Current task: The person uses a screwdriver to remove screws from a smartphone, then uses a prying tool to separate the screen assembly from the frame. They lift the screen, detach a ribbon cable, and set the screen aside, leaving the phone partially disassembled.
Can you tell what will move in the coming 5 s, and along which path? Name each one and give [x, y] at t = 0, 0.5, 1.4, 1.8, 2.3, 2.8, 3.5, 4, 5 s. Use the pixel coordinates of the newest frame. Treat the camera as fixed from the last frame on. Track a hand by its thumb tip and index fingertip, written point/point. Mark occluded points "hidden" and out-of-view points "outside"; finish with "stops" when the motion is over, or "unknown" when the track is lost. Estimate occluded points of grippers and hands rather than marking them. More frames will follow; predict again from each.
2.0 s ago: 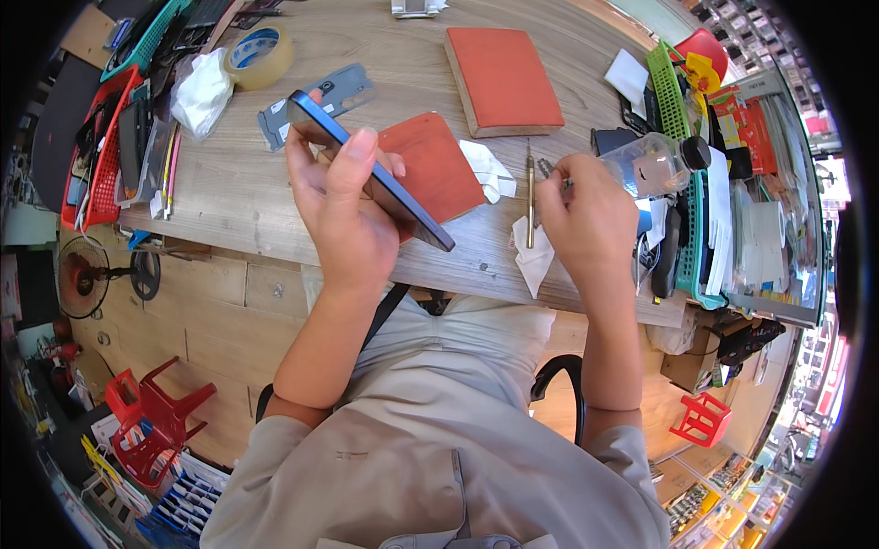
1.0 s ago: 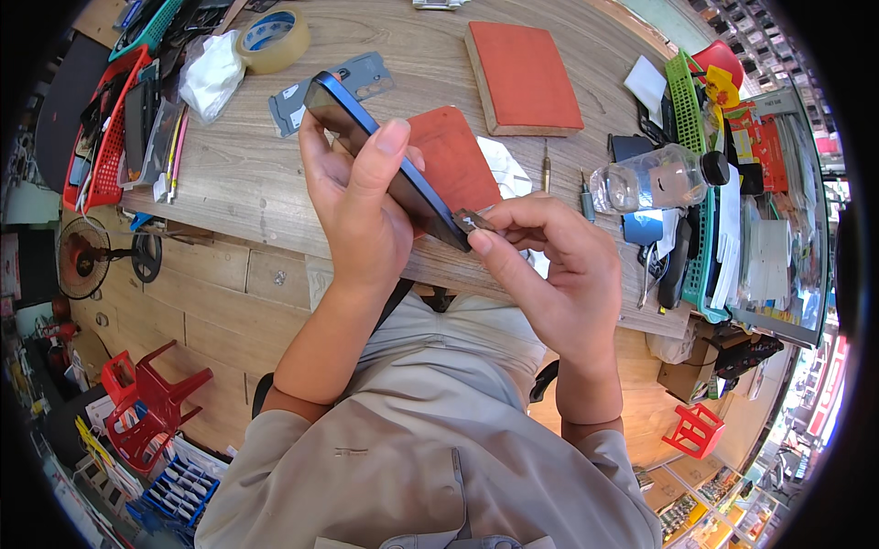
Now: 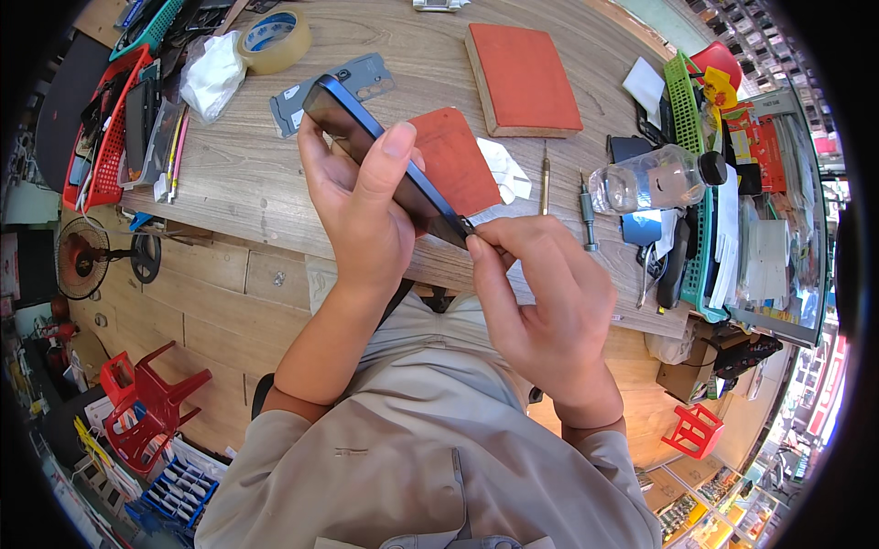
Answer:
right hand: [481, 250]/[488, 231] [489, 243]/[500, 229] [493, 240]/[502, 210] [491, 237]/[497, 216] [493, 233]/[484, 214] [498, 224]/[486, 209] [486, 245]/[475, 220] [488, 245]/[476, 218] [487, 226]/[481, 206]

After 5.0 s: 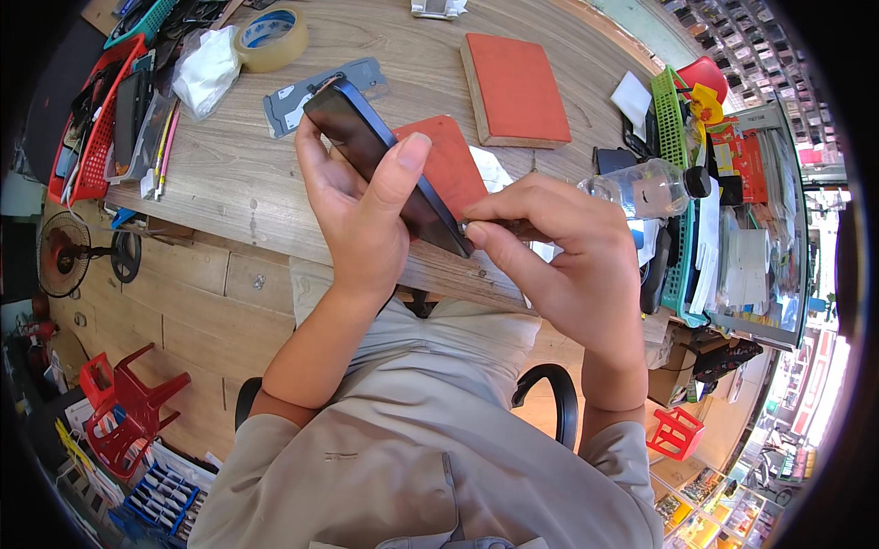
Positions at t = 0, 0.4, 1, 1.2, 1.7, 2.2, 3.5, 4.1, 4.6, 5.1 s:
blue smartphone: [390, 167] [390, 166] [390, 167] [391, 167] [391, 163] [392, 153] [332, 168] [349, 174] [363, 178] [376, 178]
small metal razor blade: [467, 226] [465, 226] [463, 223] [464, 223] [500, 215] [524, 219] hidden hidden [550, 236] [557, 240]
left hand: [398, 135]/[335, 86] [396, 132]/[336, 88] [396, 131]/[335, 85] [397, 133]/[335, 86] [399, 129]/[336, 89] [385, 120]/[341, 95] [314, 117]/[315, 86] [334, 124]/[321, 87] [346, 133]/[327, 88] [370, 141]/[327, 89]
right hand: [481, 233]/[476, 214] [479, 231]/[478, 213] [477, 228]/[473, 210] [478, 230]/[473, 210] [511, 223]/[513, 199] [536, 220]/[531, 207] [527, 243]/[540, 223] [537, 248]/[554, 233] [541, 249]/[564, 231] [559, 245]/[573, 225]

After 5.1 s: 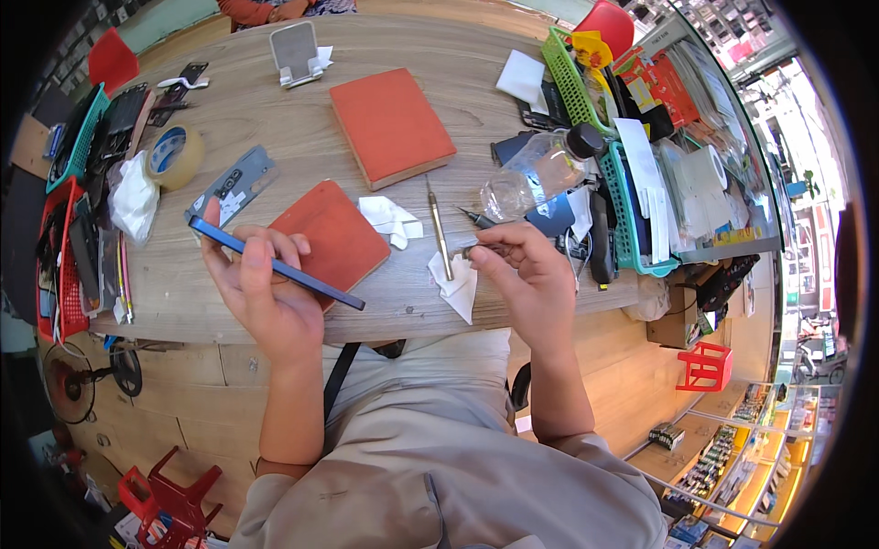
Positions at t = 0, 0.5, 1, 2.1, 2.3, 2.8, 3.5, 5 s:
small metal razor blade: [470, 253] [435, 265] [372, 285] [350, 290] [350, 287] [352, 285] stops
left hand: [252, 241]/[217, 200] [257, 238]/[218, 202] [255, 232]/[220, 198] [261, 235]/[223, 201] [259, 232]/[222, 197] [263, 230]/[225, 198] [277, 233]/[225, 199] unknown
right hand: [474, 256]/[481, 231] [439, 276]/[438, 254] [388, 297]/[374, 268] [368, 297]/[355, 275] [369, 293]/[353, 272] [368, 309]/[349, 278] [373, 291]/[361, 277] [364, 286]/[356, 267]

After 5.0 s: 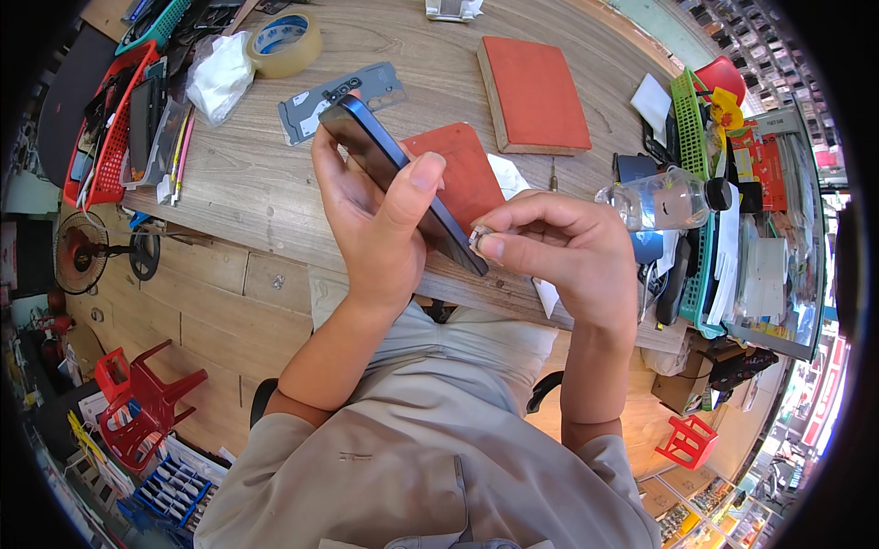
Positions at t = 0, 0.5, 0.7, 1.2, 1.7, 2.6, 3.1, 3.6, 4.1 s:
blue smartphone: hidden [403, 185] [403, 186] [404, 186] [404, 186] [405, 184] [408, 183] [408, 172] [422, 155]
small metal razor blade: [479, 239] [477, 244] [480, 241] [479, 241] [482, 244] [483, 239] [479, 239] [533, 205] hidden
right hand: [486, 247]/[482, 223] [491, 262]/[491, 239] [488, 254]/[489, 232] [483, 249]/[479, 226] [488, 253]/[489, 231] [485, 251]/[489, 221] [483, 240]/[472, 215] [535, 209]/[537, 191] [514, 213]/[498, 183]

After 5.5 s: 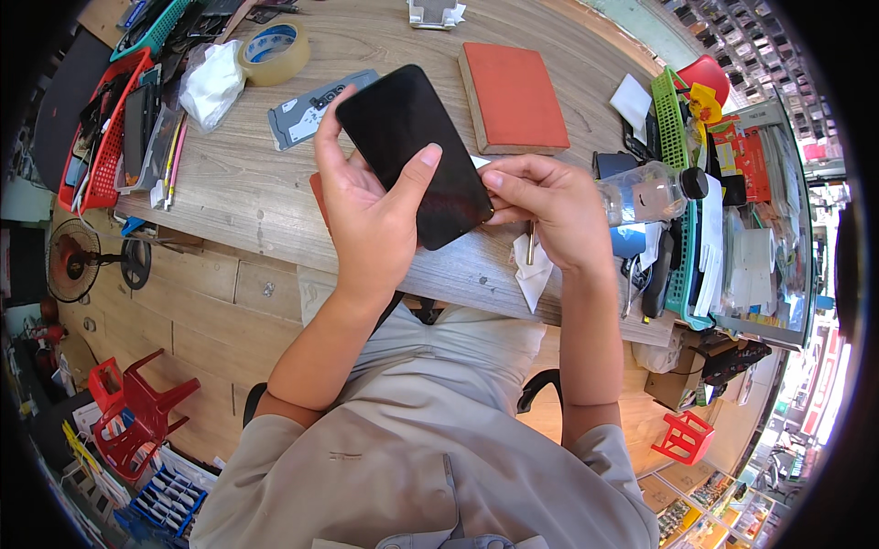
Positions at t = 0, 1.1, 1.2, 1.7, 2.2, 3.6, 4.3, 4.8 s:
blue smartphone: [415, 158] [442, 169] [438, 166] [431, 158] [432, 159] [400, 183] stops
SIM card tray: [489, 194] [355, 99] [350, 100] stops
left hand: [435, 149]/[363, 90] [465, 180]/[384, 93] [462, 178]/[383, 94] [458, 170]/[376, 93] [455, 164]/[372, 95] [427, 174]/[357, 104] [448, 185]/[371, 101] [451, 185]/[380, 96]
right hand: [489, 174]/[480, 172] [369, 83]/[374, 89] [364, 85]/[370, 90] [359, 96]/[373, 89] [366, 78]/[381, 73] [477, 260]/[467, 236] [477, 260]/[465, 229] [478, 236]/[471, 208]

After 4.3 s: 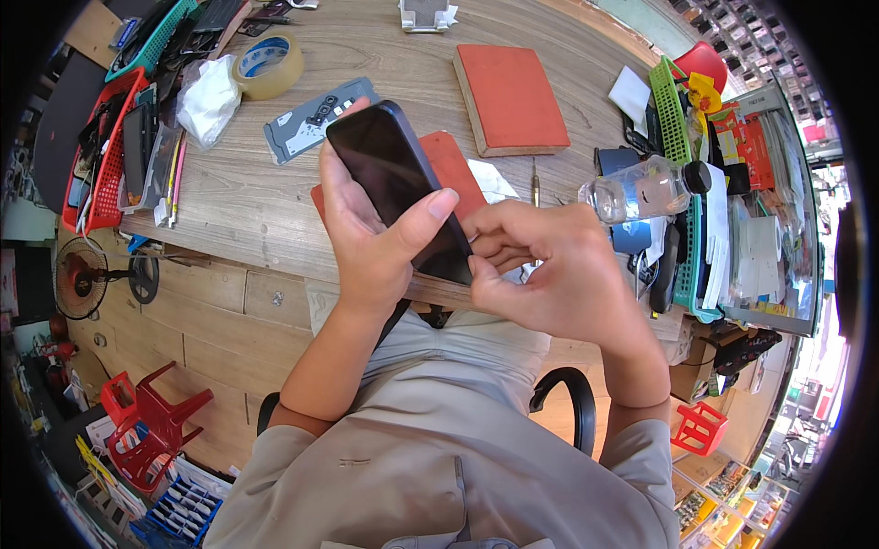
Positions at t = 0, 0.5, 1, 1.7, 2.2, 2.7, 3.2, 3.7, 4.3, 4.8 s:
blue smartphone: [401, 192] [404, 190] [404, 190] [411, 200] [424, 216] [449, 234] [459, 243] [481, 254] [484, 267] [489, 196]
left hand: [448, 193]/[367, 110] [451, 193]/[376, 105] [439, 183]/[384, 113] [389, 166]/[399, 146] [422, 198]/[414, 161] [489, 265]/[417, 183] [491, 269]/[442, 189] [497, 273]/[461, 209] [504, 287]/[475, 227] [506, 244]/[466, 97]
right hand: [481, 266]/[467, 236] [481, 242]/[472, 215] [480, 229]/[457, 181] [476, 222]/[460, 185] [488, 214]/[463, 167] [544, 270]/[525, 241] [535, 290]/[521, 264] [547, 292]/[523, 247] [551, 296]/[514, 243] [558, 256]/[567, 196]

